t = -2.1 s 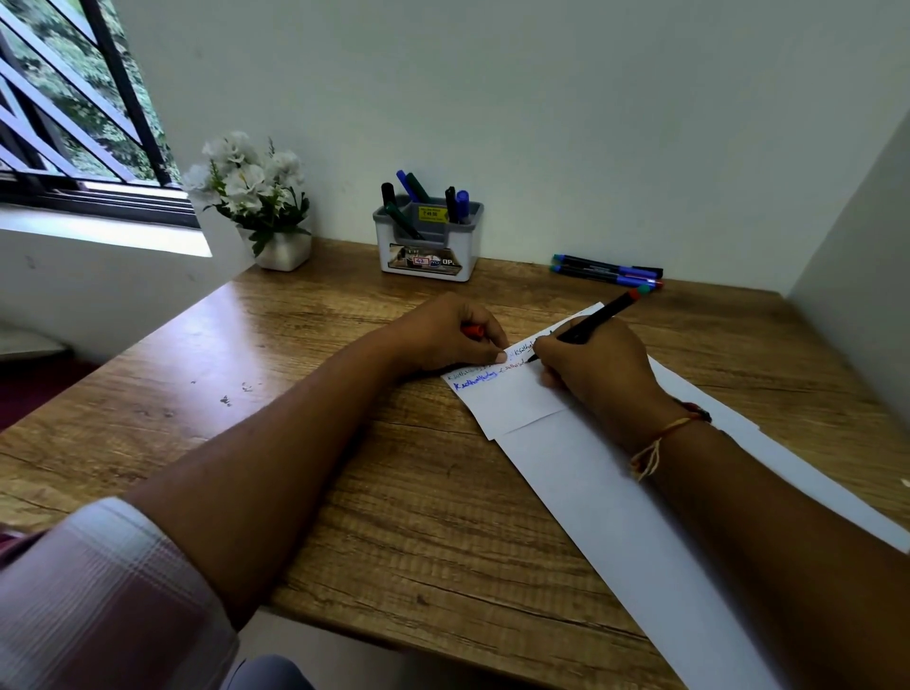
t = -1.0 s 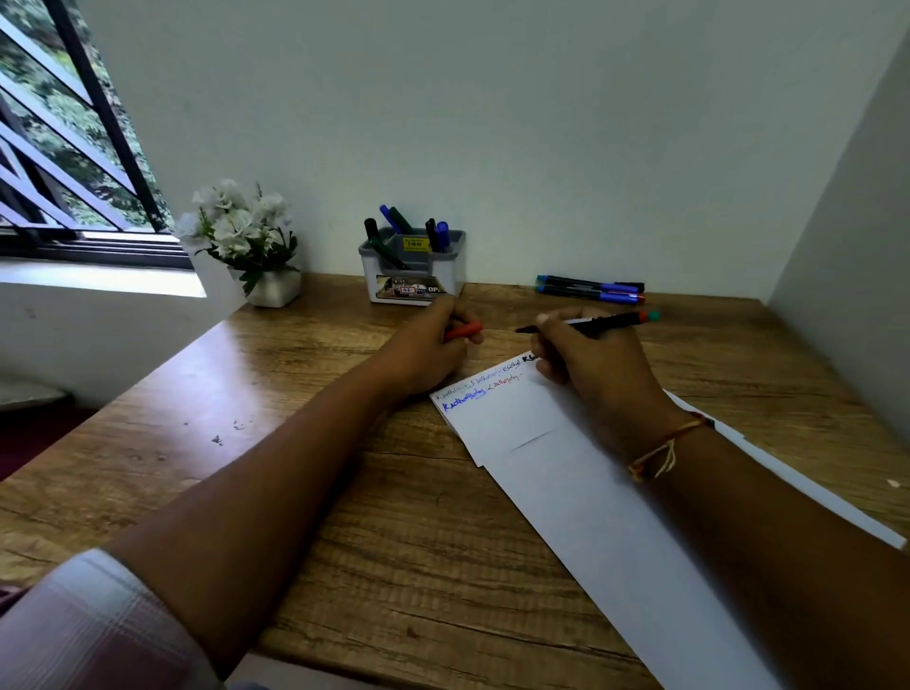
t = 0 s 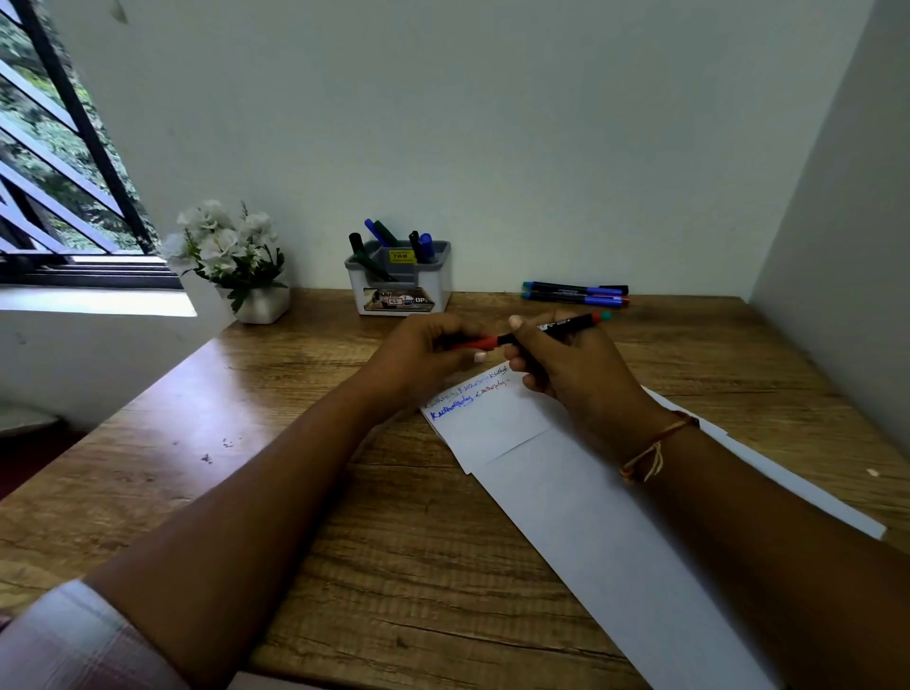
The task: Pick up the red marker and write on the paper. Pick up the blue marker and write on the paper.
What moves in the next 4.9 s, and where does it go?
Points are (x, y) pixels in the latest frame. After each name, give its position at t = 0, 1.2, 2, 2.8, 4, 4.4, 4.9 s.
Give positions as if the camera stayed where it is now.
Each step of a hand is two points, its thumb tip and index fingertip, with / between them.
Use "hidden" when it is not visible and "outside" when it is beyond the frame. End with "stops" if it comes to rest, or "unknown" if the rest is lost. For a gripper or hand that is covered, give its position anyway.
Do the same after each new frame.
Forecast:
black marker with red trim: (557, 329) (538, 328) (426, 186) hidden (393, 260) stops
red marker cap: (481, 344) (486, 342) (395, 214) hidden (391, 254) stops
black marker with blue trim: (572, 297) (572, 297) (572, 297) (572, 297) (572, 297) (548, 300) (566, 308)
blue marker cap: (603, 300) (603, 300) (603, 300) (603, 300) hidden hidden (498, 337)
left hand: (482, 357)/(495, 335) (349, 444)/(335, 398) (402, 218)/(400, 210) (389, 245)/(393, 239) (475, 340)/(471, 324) (476, 335)/(473, 323) (507, 340)/(513, 322)
right hand: (515, 316)/(509, 333) (517, 312)/(509, 326) (549, 294)/(536, 294) (523, 318)/(517, 314) (581, 306)/(590, 295) (579, 302)/(580, 301) (516, 318)/(518, 313)

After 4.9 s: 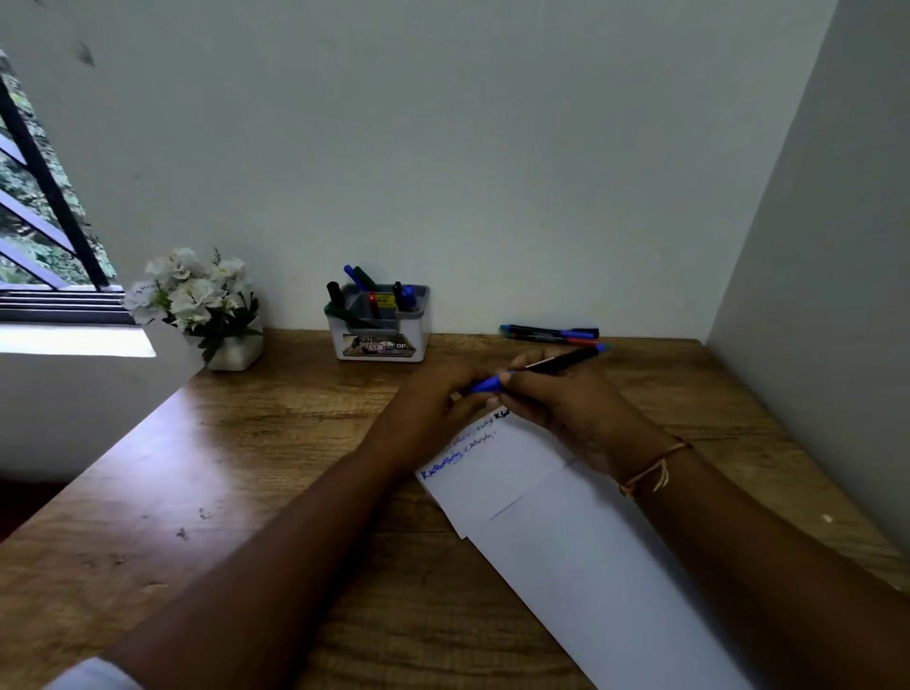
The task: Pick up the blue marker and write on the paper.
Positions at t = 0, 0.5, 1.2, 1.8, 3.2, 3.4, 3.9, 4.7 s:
black marker with blue trim: (552, 364) (562, 379) (557, 380) (563, 409) (558, 400) (558, 403) (560, 399) (563, 397)
blue marker cap: (483, 386) (500, 395) (463, 410) (461, 419) stops
left hand: (496, 395)/(501, 377) (494, 402)/(506, 380) (476, 414)/(489, 403) (480, 433)/(492, 417) stops
right hand: (505, 375)/(507, 370) (512, 375)/(496, 376) (551, 336)/(509, 395) (519, 427)/(513, 426) (519, 424)/(523, 435) stops

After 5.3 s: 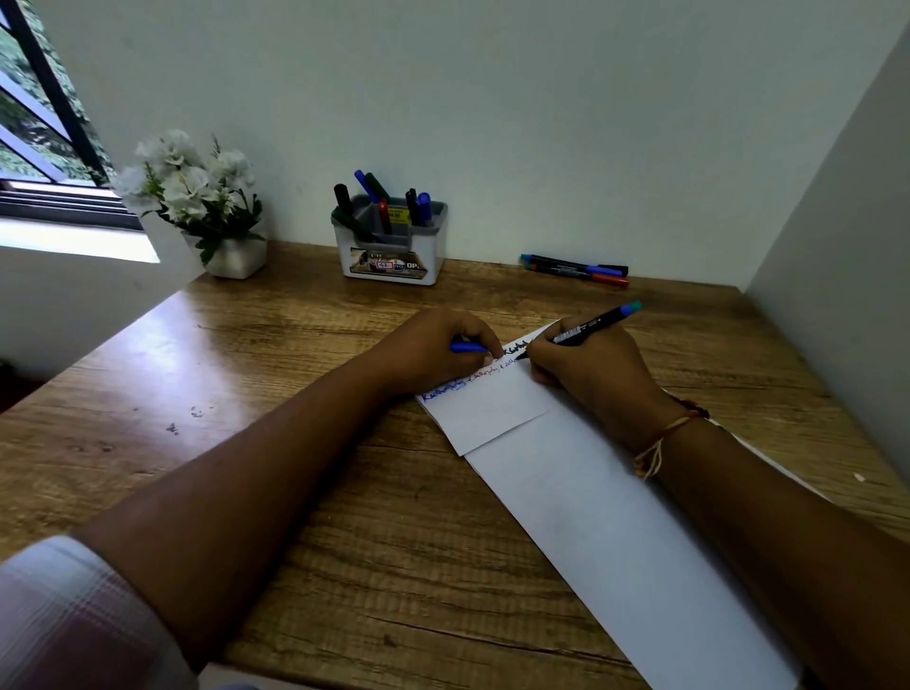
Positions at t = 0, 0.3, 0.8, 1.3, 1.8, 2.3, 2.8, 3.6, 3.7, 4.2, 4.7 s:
black marker with blue trim: (583, 330) (584, 328) (588, 327) (589, 327) (591, 328) (585, 330) (607, 316) (592, 308) (586, 308) (571, 307) (520, 282)
blue marker cap: (469, 347) (469, 347) (469, 347) (470, 348) (470, 347) (469, 347) (469, 336) (484, 318) (486, 320) (504, 320) (465, 284)
left hand: (485, 357)/(506, 350) (485, 358)/(506, 349) (483, 357)/(504, 348) (485, 358)/(506, 349) (484, 359)/(505, 349) (484, 358)/(505, 348) (492, 341)/(499, 316) (499, 327)/(507, 287) (501, 330)/(509, 291) (505, 330)/(509, 315) (485, 291)/(484, 272)
right hand: (538, 349)/(541, 364) (539, 347)/(539, 363) (542, 345)/(541, 362) (543, 344)/(544, 355) (542, 344)/(544, 346) (538, 347)/(536, 352) (551, 316)/(556, 316) (563, 286)/(532, 304) (553, 290)/(536, 303) (529, 304)/(523, 314) (553, 273)/(529, 298)

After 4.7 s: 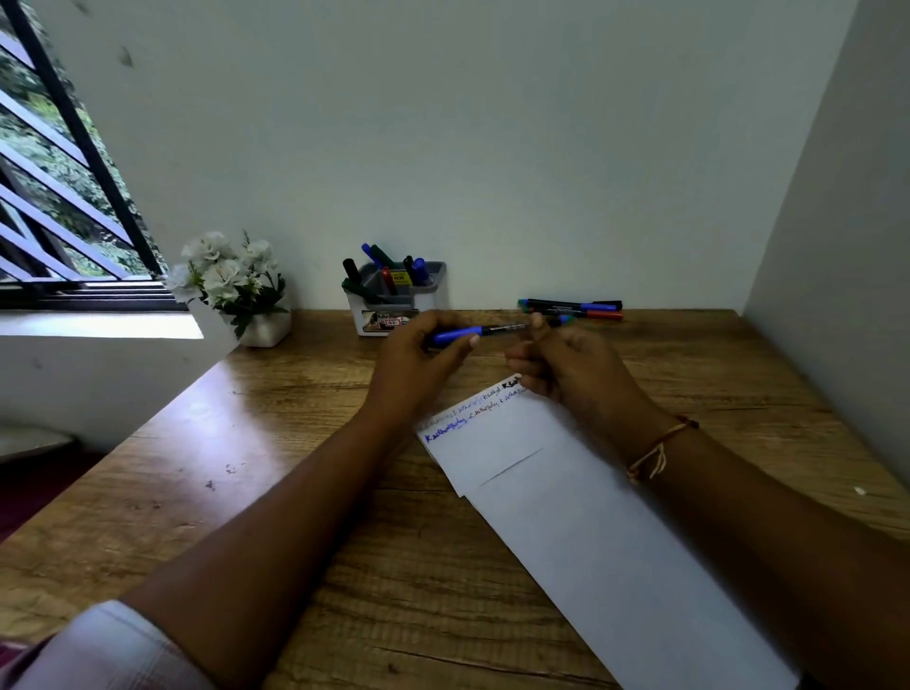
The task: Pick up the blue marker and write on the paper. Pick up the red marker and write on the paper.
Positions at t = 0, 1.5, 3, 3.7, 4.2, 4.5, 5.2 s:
black marker with blue trim: (505, 329) (367, 256) (360, 281) stops
blue marker cap: (455, 336) (363, 245) (357, 276) stops
black marker with red trim: (576, 313) (576, 313) (576, 313) (544, 324) (588, 332) (592, 355) (626, 337)
red marker cap: (604, 314) (604, 314) (604, 314) (566, 329) (516, 355) (515, 366) (495, 355)
left hand: (474, 340)/(471, 323) (377, 262)/(359, 222) (470, 358)/(465, 351) (472, 351)/(469, 349) (515, 362)/(514, 362) (515, 372)/(518, 348) (498, 358)/(509, 333)
right hand: (532, 319)/(514, 342) (490, 381)/(490, 383) (586, 325)/(602, 314) (578, 327)/(582, 336) (526, 349)/(529, 339) (532, 337)/(518, 350) (603, 290)/(544, 342)

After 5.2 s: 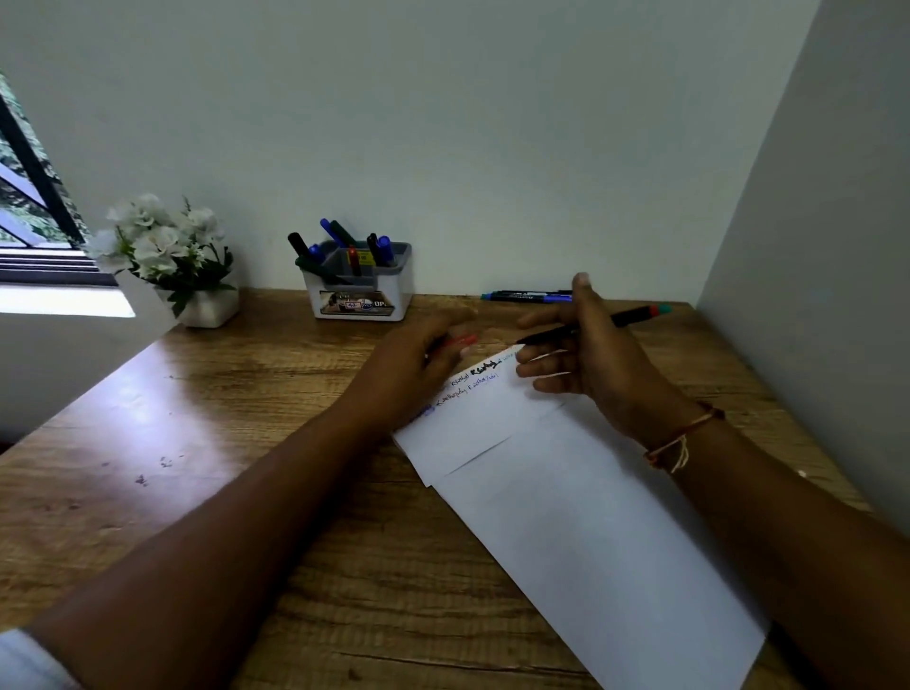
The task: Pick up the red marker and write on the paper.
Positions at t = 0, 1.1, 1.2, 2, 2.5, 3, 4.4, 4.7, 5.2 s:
black marker with red trim: (597, 324) (559, 343) (557, 345) (561, 344) (563, 344) (564, 343) (568, 340) (573, 333) (561, 328)
red marker cap: (464, 340) (463, 385) (463, 385) (462, 384) (463, 384) (463, 385) (462, 385) (464, 380) (464, 356)
left hand: (467, 344)/(479, 318) (470, 385)/(489, 368) (471, 385)/(490, 367) (471, 386)/(488, 366) (470, 386)/(487, 366) (470, 386)/(487, 365) (470, 388)/(486, 365) (471, 383)/(486, 357) (470, 368)/(477, 323)
right hand: (576, 276)/(515, 328) (516, 369)/(515, 378) (516, 371)/(515, 380) (520, 371)/(524, 382) (522, 369)/(527, 381) (525, 369)/(526, 381) (531, 359)/(533, 381) (526, 352)/(529, 362) (529, 316)/(506, 335)

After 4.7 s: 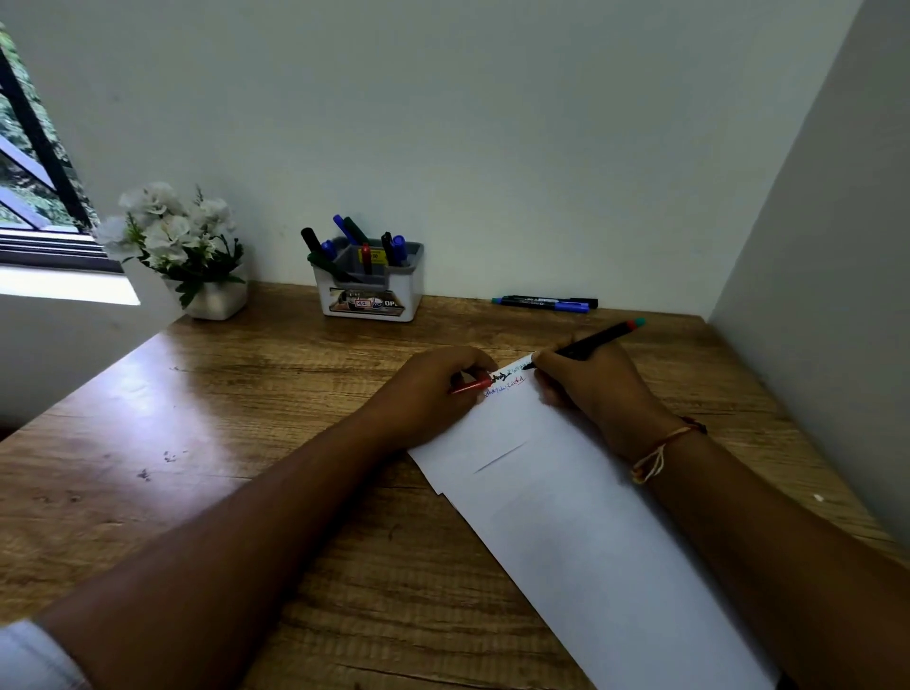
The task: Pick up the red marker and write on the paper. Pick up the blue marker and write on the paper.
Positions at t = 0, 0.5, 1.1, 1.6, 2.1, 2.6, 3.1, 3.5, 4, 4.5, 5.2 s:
black marker with red trim: (587, 343) (577, 337) (557, 349) (545, 340) (437, 253) (409, 230) (411, 241) (412, 249) stops
red marker cap: (473, 386) (476, 361) (493, 365) (484, 356) (393, 242) (402, 243) (408, 243) stops
black marker with blue cap: (542, 303) (542, 303) (542, 303) (542, 303) (542, 303) (542, 303) (542, 303) (542, 303) (542, 303) (536, 317) (569, 339)
left hand: (482, 389)/(498, 363) (482, 373)/(491, 329) (490, 374)/(500, 328) (487, 363)/(478, 332) (415, 247)/(397, 219) (407, 214)/(408, 205) (444, 264)/(436, 243) (467, 354)/(467, 341) (466, 347)/(463, 329) (471, 344)/(468, 327) (509, 354)/(528, 322)
right hand: (538, 359)/(542, 370) (545, 324)/(521, 342) (510, 347)/(514, 360) (500, 346)/(497, 351) (505, 347)/(500, 357) (496, 357)/(493, 360) (494, 362)/(494, 362) (544, 316)/(547, 320) (561, 325)/(571, 308) (568, 322)/(571, 323) (535, 318)/(519, 329)

